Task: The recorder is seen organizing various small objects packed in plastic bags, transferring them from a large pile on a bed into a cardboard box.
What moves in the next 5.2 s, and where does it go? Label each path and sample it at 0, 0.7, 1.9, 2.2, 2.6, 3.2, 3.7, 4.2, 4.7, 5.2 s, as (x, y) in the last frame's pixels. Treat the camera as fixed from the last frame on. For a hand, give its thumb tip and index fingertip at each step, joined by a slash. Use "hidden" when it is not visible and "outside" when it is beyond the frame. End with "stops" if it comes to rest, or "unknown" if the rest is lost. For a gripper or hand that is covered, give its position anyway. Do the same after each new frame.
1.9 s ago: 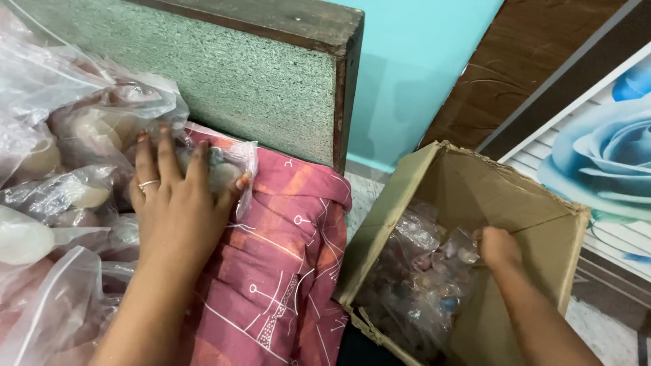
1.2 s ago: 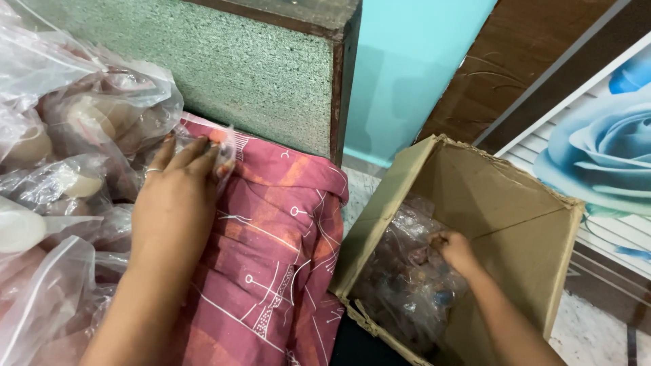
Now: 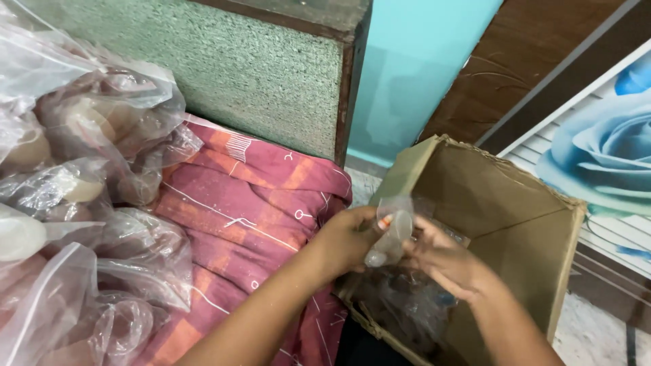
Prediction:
small clear bag of white cups: (393, 235) (441, 241) (441, 243) (441, 243) hidden hidden hidden hidden hidden hidden
small clear bag of pale pieces: (104, 120) (104, 120) (105, 123) (105, 120) (114, 124) (138, 148) (245, 164) (301, 194) (400, 242) (421, 293)
clear zip bag of small pieces: (142, 89) (142, 89) (142, 101) (140, 99) (143, 103) (187, 130) (300, 156) (395, 210) (452, 241) (442, 261)
left hand: (388, 225)/(389, 221) (393, 225)/(400, 210) (171, 157)/(161, 106) (118, 135)/(116, 121) (108, 153)/(107, 130) (154, 159)/(146, 151) (285, 188)/(276, 173) (359, 241)/(359, 236) (424, 266)/(417, 227) (404, 249)/(397, 242)
right hand: (405, 253)/(392, 217) (454, 245)/(452, 240) (463, 249)/(462, 243) (456, 250)/(456, 244) (434, 241)/(432, 235) (407, 226)/(404, 220) (406, 218)/(401, 210) (452, 224)/(377, 200) (465, 227)/(430, 227) (465, 256)/(414, 239)

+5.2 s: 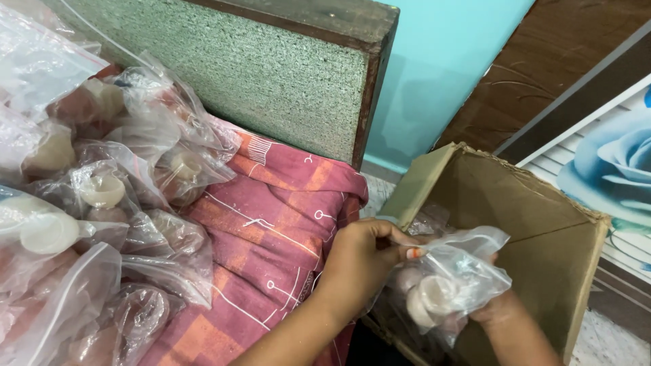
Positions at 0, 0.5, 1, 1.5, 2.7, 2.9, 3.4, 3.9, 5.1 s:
small clear bag of pale pieces: (435, 298) (489, 220) (473, 249) hidden hidden hidden hidden hidden hidden
clear zip bag of small pieces: (458, 266) (405, 264) (412, 269) (408, 274) (406, 279) (411, 267) (458, 242) (448, 254) hidden
clear bag of pinkish pieces: (166, 249) (166, 249) (166, 249) (166, 249) (166, 249) (166, 249) (166, 249) (166, 249) (397, 268)
left hand: (419, 253)/(412, 246) (402, 247)/(407, 236) (404, 252)/(408, 240) (400, 253)/(404, 241) (404, 246)/(405, 236) (397, 238)/(397, 225) (393, 222)/(397, 212) (305, 193)/(312, 182) (378, 231)/(392, 230)
right hand: (481, 262)/(428, 244) (511, 203)/(479, 204) (483, 251)/(476, 245) (458, 223)/(434, 214) (443, 307)/(418, 241) (406, 301)/(406, 231) (491, 243)/(483, 230) (479, 268)/(472, 255) (421, 264)/(406, 229)

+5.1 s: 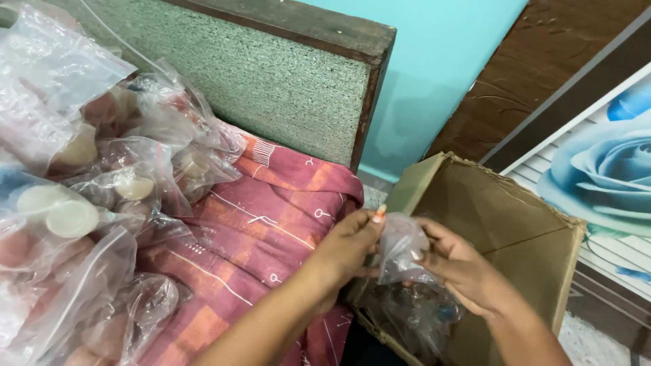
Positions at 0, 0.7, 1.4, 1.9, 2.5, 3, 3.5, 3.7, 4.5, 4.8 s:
clear bag of pinkish pieces: (401, 249) (400, 246) (446, 213) (444, 248) (443, 248) (443, 248) (443, 248) (443, 248) hidden hidden
clear bag with cream cup: (132, 190) (132, 190) (132, 190) (132, 190) (132, 190) (128, 199) (180, 217) (294, 234) (391, 248) (419, 239)
left hand: (381, 223)/(392, 223) (378, 265)/(379, 260) (382, 245)/(390, 232) (379, 245)/(385, 237) (222, 240)/(249, 199) (136, 233)/(148, 207) (176, 231)/(169, 218) (283, 220)/(279, 198) (369, 244)/(361, 234) (355, 222)/(341, 217)
right hand: (419, 255)/(404, 225) (431, 243)/(438, 220) (483, 208)/(474, 191) (453, 274)/(454, 272) (416, 294)/(407, 282) (426, 289)/(421, 278) (426, 280)/(423, 271) (420, 273)/(414, 263) (413, 258)/(408, 247) (427, 255)/(427, 246)

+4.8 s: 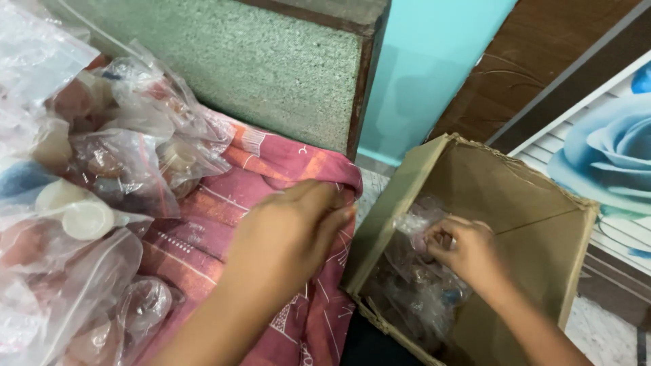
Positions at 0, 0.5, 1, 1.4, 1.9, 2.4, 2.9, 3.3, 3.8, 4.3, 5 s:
clear bag with white lids and blue piece: (71, 208) (71, 208) (73, 199) (204, 200) (374, 236) (412, 227) (424, 241) (431, 238) (431, 238) hidden hidden
large zip bag of pink cups: (69, 283) (69, 283) (69, 283) (69, 283) (69, 283) (69, 283) (69, 283) (69, 283) (69, 283) (226, 233) (440, 240)
right hand: (430, 246)/(431, 236) (438, 242)/(440, 236) (425, 248)/(424, 242) (427, 246)/(424, 241) (377, 311)/(411, 246) (457, 229)/(451, 204) (448, 252)/(438, 234) (415, 275)/(407, 261) (421, 258)/(415, 241) (433, 245)/(425, 228) (452, 239)/(453, 224)

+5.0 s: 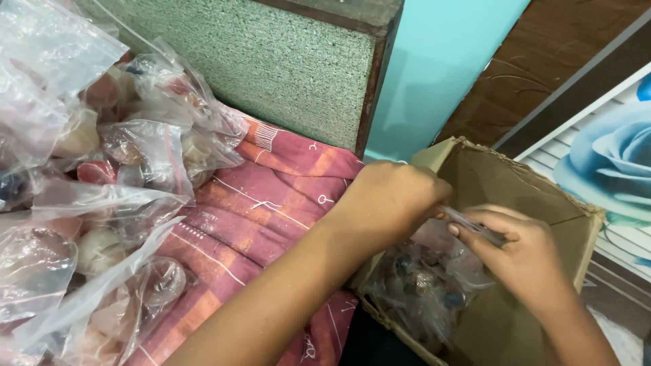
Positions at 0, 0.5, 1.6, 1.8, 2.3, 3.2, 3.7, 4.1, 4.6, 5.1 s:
large zip bag of pink cups: (448, 232) (445, 237) (428, 245) (428, 245) hidden hidden hidden hidden hidden hidden
red-striped zip bag of brown and grey pieces: (144, 155) (144, 155) (132, 133) (153, 143) (398, 229) (423, 241) hidden hidden hidden hidden
clear bag with translucent pink cups: (137, 303) (137, 303) (137, 303) (137, 303) (137, 303) (137, 303) (137, 303) (117, 277) (299, 166) (430, 201)
left hand: (435, 210)/(431, 207) (395, 194)/(388, 190) (148, 160)/(126, 124) (190, 143)/(150, 105) (377, 192)/(392, 162) (397, 209)/(394, 180) (135, 262)/(141, 199) (126, 227)/(141, 190) (307, 221)/(320, 109) (548, 203)/(447, 145)
right hand: (459, 233)/(459, 219) (463, 220)/(466, 215) (435, 241)/(435, 234) (429, 237)/(426, 228) (380, 259)/(397, 196) (431, 251)/(425, 242) (441, 248)/(439, 241) (443, 243)/(441, 236) (454, 229)/(438, 218) (475, 258)/(477, 192)

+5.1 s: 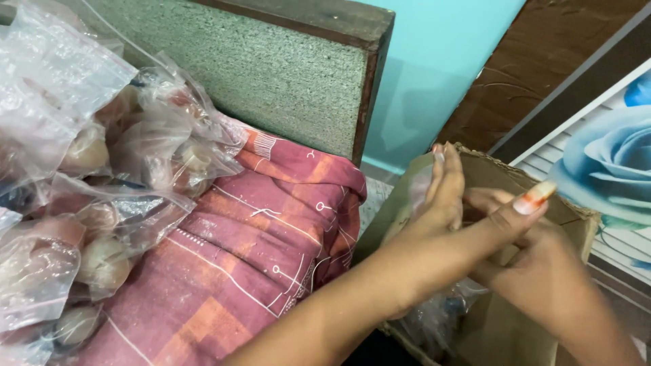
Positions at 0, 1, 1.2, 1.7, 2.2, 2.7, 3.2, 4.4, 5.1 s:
clear bag with translucent pink cups: (419, 208) (450, 247) (440, 239) hidden hidden hidden hidden hidden hidden
clear zip bag with small beige pieces: (122, 208) (122, 208) (122, 208) (114, 215) (134, 240) (348, 232) (490, 242) (485, 248) (465, 252)
left hand: (523, 209)/(434, 155) (349, 200)/(339, 161) (299, 208)/(296, 172) (101, 262)/(81, 215) (110, 236)/(96, 199) (330, 223)/(347, 192) (306, 202)/(307, 170) (259, 204)/(258, 175) (140, 194)/(115, 150)
right hand: (466, 263)/(465, 199) (474, 244)/(468, 244) (455, 269)/(448, 263) (452, 270)/(449, 264) (444, 261)/(441, 253) (363, 252)/(363, 209) (504, 228)/(496, 212) (502, 235)/(500, 229) (478, 235)/(473, 228)

